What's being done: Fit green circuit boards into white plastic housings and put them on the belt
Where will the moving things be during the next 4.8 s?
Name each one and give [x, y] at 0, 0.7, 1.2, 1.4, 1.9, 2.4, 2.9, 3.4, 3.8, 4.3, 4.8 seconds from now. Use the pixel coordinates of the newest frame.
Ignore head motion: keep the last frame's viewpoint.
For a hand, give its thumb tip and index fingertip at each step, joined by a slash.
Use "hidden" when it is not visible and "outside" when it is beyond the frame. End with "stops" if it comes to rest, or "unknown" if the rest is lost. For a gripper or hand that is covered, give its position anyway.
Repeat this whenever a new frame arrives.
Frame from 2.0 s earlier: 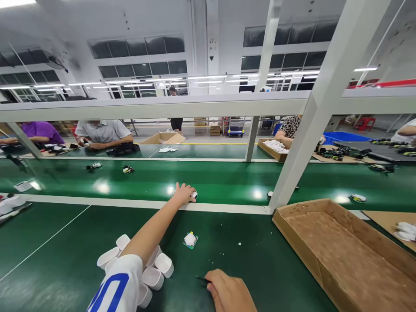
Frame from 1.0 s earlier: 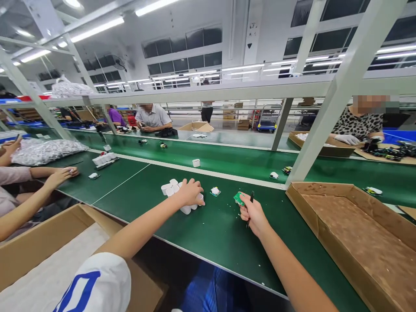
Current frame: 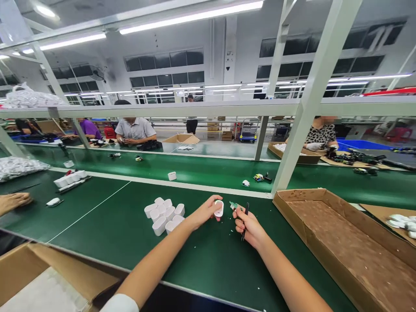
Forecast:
green circuit board: [235, 207] [240, 206] [230, 221] [227, 223] [225, 224] [224, 225] [223, 226] [222, 225] [223, 225] stops
white plastic housing: [218, 208] [221, 216] [223, 224] [223, 224] [222, 225] [221, 226] [220, 226] [219, 225] [220, 226] stops
black tweezers: [245, 221] [252, 214] [242, 225] [239, 228] [236, 230] [236, 237] [238, 240] [236, 241] [238, 238] [244, 234] [240, 226]
left hand: [223, 204]/[223, 203] [232, 230]/[227, 215] [236, 238]/[236, 223] [237, 240]/[237, 223] [232, 237]/[231, 222] [228, 235]/[229, 225] [228, 234]/[228, 225] [228, 232]/[225, 223] [230, 234]/[230, 223] [236, 243]/[235, 231] [226, 232]/[228, 225]
right hand: [233, 206]/[236, 211] [234, 210]/[240, 200] [221, 229]/[225, 212] [219, 231]/[223, 213] [218, 233]/[220, 214] [223, 232]/[218, 215] [224, 232]/[217, 217] [221, 233]/[217, 217] [220, 233]/[219, 215] [221, 233]/[222, 215] [222, 226]/[221, 208]

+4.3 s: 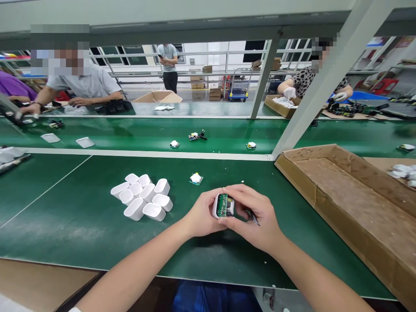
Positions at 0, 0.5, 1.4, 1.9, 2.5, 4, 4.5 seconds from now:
green circuit board: [225, 205] [223, 204] [219, 196] [221, 199] [220, 198] [214, 185] [215, 185]
white plastic housing: [218, 205] [216, 204] [220, 194] [221, 198] [219, 197] [214, 184] [213, 184]
black tweezers: [254, 218] [246, 204] [264, 195] [258, 200] [260, 198] [223, 187] [223, 187]
left hand: [240, 224]/[237, 208] [224, 207]/[226, 200] [212, 202]/[223, 192] [210, 203]/[224, 194] [211, 201]/[223, 193] [202, 189]/[217, 180] [203, 189]/[216, 182]
right hand: [219, 217]/[219, 193] [220, 207]/[217, 181] [241, 182]/[236, 193] [233, 188]/[231, 202] [235, 185]/[231, 198] [227, 191]/[218, 179] [226, 192]/[218, 180]

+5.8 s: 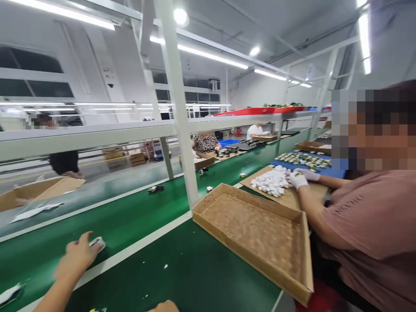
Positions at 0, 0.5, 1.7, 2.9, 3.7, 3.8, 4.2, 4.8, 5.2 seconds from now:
green circuit board: [9, 296] outside outside outside [145, 299] [143, 309] outside outside outside
black tweezers: outside outside outside outside [148, 308] outside outside outside outside

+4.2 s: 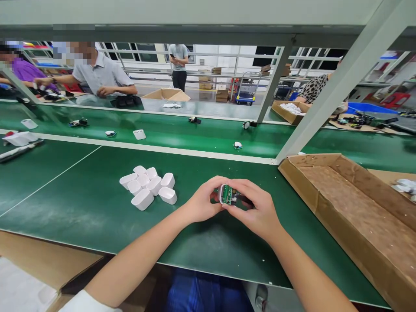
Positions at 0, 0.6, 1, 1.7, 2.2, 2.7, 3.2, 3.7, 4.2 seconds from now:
green circuit board: [228, 195] [227, 199] [226, 200] [227, 199] [223, 189] [223, 193] [216, 187] stops
white plastic housing: [222, 194] [222, 197] [221, 198] [225, 199] [219, 189] [220, 192] [215, 187] stops
black tweezers: [246, 201] [242, 206] [239, 207] [239, 190] [259, 190] [253, 198] [246, 215] [257, 206] [259, 208]
left hand: [229, 205]/[235, 187] [228, 209]/[236, 191] [226, 204]/[235, 190] [218, 197]/[235, 191] [221, 196]/[228, 179] [221, 198]/[228, 184] [225, 195]/[218, 182] [229, 196]/[218, 184] [228, 196]/[218, 185]
right hand: [228, 201]/[223, 184] [227, 205]/[221, 189] [225, 204]/[219, 194] [218, 198]/[224, 181] [248, 180]/[243, 187] [239, 192]/[237, 200] [231, 202]/[226, 204] [246, 196]/[238, 201] [246, 197]/[240, 203]

